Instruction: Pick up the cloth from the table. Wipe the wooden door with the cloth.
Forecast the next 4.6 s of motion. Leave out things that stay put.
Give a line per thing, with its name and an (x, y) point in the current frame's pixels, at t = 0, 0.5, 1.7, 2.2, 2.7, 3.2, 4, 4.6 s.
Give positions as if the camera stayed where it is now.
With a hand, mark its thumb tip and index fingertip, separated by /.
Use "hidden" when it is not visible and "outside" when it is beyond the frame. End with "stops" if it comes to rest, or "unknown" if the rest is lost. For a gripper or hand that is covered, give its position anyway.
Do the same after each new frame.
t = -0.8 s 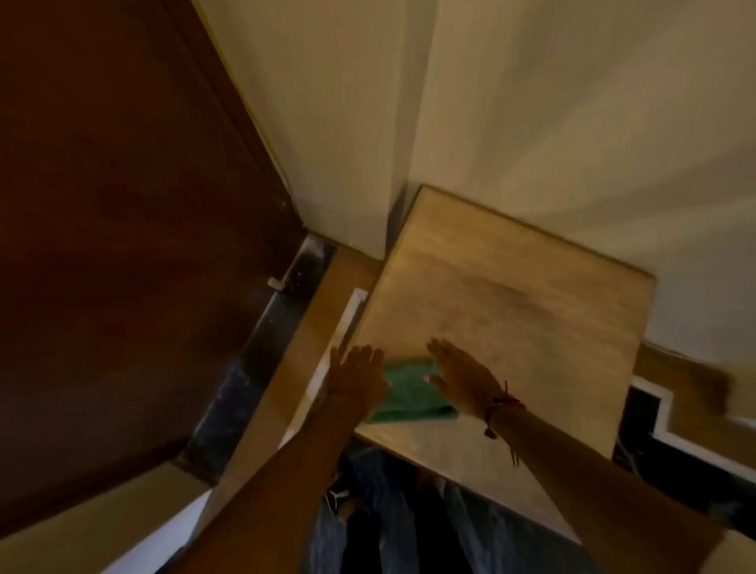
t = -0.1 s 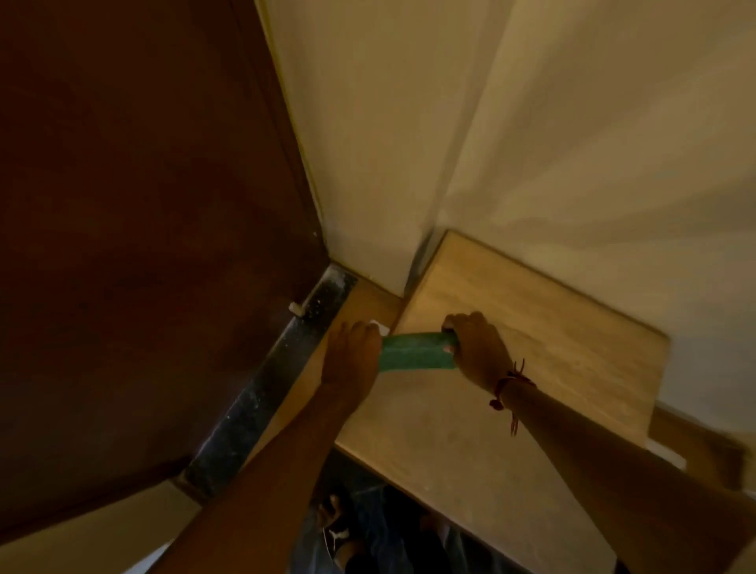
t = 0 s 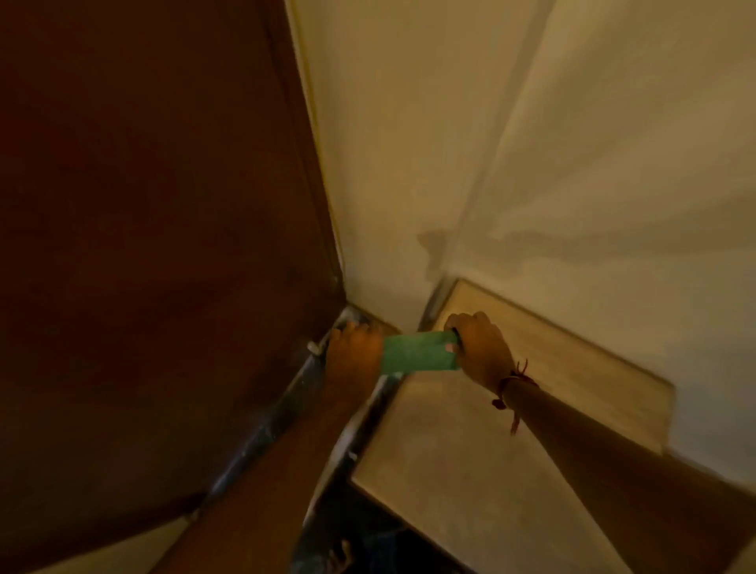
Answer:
folded green cloth: (419, 352) outside hidden hidden hidden hidden hidden hidden
left hand: (373, 348)/(373, 339) outside unknown
right hand: (451, 345)/(449, 335) outside unknown

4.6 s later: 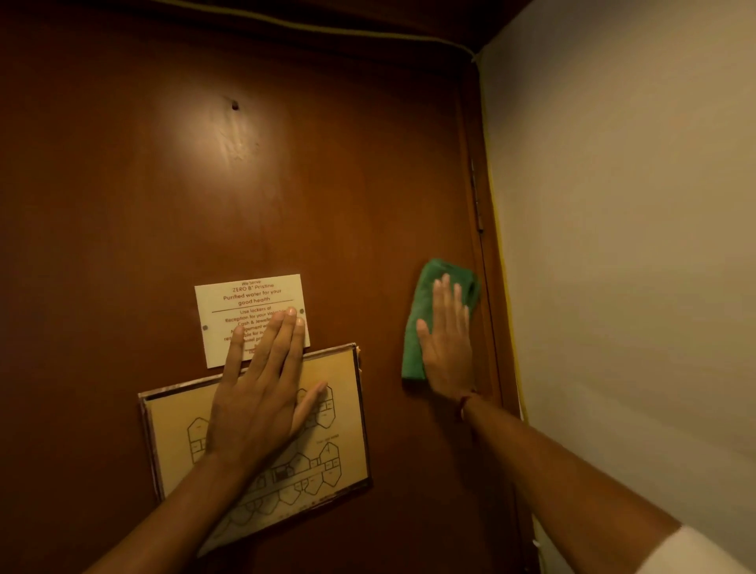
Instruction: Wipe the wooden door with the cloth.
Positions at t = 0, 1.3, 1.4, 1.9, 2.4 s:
folded green cloth: (438, 318) (392, 302) (391, 352) (401, 408) (436, 341)
left hand: (323, 385)/(293, 324) (322, 380)/(293, 319) (322, 383)/(295, 321) (337, 381)/(314, 324) (405, 378)/(393, 355)
right hand: (423, 317)/(442, 282) (381, 316)/(381, 271) (385, 371)/(379, 328) (388, 423)/(388, 378) (431, 328)/(468, 289)

